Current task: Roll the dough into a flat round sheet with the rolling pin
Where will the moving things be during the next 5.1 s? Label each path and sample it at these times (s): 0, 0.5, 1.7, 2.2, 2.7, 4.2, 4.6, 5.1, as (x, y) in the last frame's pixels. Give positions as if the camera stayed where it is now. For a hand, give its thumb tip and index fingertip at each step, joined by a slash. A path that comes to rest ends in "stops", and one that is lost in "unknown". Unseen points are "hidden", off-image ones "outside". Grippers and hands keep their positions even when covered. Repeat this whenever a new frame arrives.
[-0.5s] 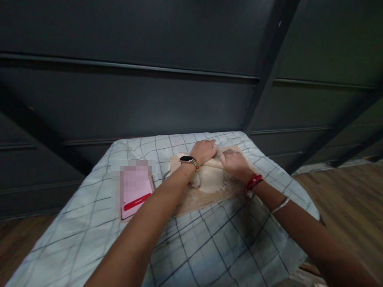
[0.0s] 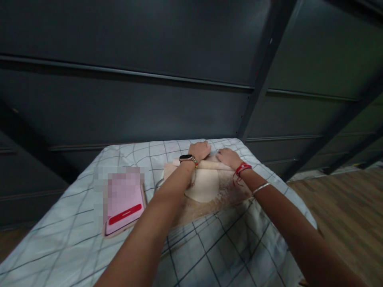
wooden rolling pin: (209, 165) (213, 172) (193, 184) (191, 175) (193, 189) (191, 184) (195, 175) (192, 181)
left hand: (208, 146)/(206, 147) (213, 161)/(210, 163) (184, 173)/(183, 170) (184, 162)/(184, 162) (183, 183)/(186, 174) (184, 172)/(189, 166) (190, 160)/(192, 153) (187, 169)/(192, 163)

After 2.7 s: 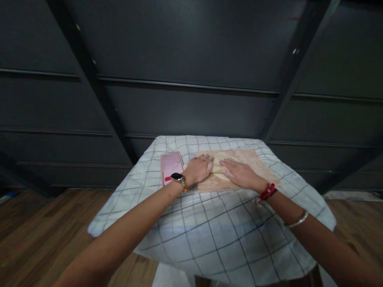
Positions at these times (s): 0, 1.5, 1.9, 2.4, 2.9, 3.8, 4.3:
wooden rolling pin: (217, 170) (216, 166) (219, 162) (216, 166) (214, 168) (218, 168) (219, 167)
left hand: (211, 163)/(212, 159) (211, 157)/(214, 154) (215, 149)/(217, 145) (213, 156)/(217, 153) (210, 158)/(215, 154) (215, 157)/(217, 154) (213, 157)/(213, 156)
right hand: (224, 170)/(219, 163) (221, 167)/(216, 160) (223, 156)/(219, 152) (219, 165)/(215, 160) (220, 181)/(212, 165) (225, 171)/(217, 164) (225, 168)/(220, 164)

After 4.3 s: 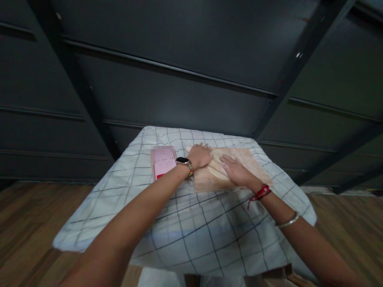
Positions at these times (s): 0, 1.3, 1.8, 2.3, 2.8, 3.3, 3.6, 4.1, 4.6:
left hand: (210, 155)/(209, 153) (210, 155)/(211, 152) (210, 156)/(211, 152) (211, 156)/(211, 154) (211, 159)/(212, 153) (210, 161)/(211, 155) (211, 159)/(211, 152) (213, 156)/(213, 151) (211, 146)/(213, 144)
right hand: (222, 168)/(216, 162) (225, 165)/(220, 160) (225, 167)/(220, 160) (225, 168)/(218, 161) (222, 175)/(215, 165) (220, 184)/(211, 171) (223, 171)/(216, 162) (223, 178)/(218, 166) (222, 169)/(216, 159)

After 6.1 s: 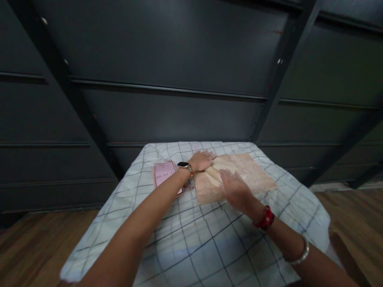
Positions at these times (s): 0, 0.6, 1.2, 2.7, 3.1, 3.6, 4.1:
right hand: (223, 184)/(219, 173) (225, 188)/(217, 177) (226, 188)/(219, 176) (225, 162)/(222, 158) (224, 163)/(219, 159) stops

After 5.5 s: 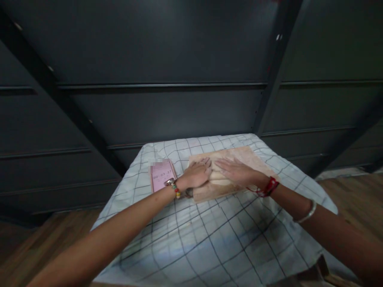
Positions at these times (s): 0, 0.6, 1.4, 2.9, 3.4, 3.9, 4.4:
wooden rolling pin: (217, 175) (218, 172) (218, 178) (215, 175) (220, 174) (222, 166) (232, 177)
left hand: (211, 162)/(212, 159) (213, 165)/(212, 161) (213, 167)/(212, 158) (209, 162)/(211, 152) (208, 159)/(209, 151) (212, 161)/(213, 153) (226, 177)/(224, 164)
right hand: (219, 165)/(212, 157) (221, 166)/(216, 157) (223, 170)/(216, 161) (221, 174)/(216, 162) (234, 179)/(233, 173) (229, 157)/(226, 151) (243, 173)/(238, 165)

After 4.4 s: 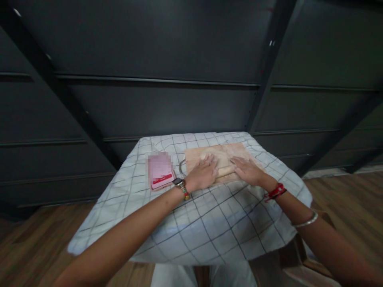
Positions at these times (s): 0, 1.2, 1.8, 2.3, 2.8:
wooden rolling pin: (224, 171) (225, 170) (214, 158) (210, 152) (210, 151)
left hand: (218, 170)/(217, 160) (220, 171)/(217, 162) (203, 153)/(199, 144) (200, 144)/(199, 138) unknown
right hand: (234, 168)/(230, 161) (234, 166)/(229, 159) (223, 160)/(223, 155) (215, 142)/(216, 140) (216, 142)/(217, 144)

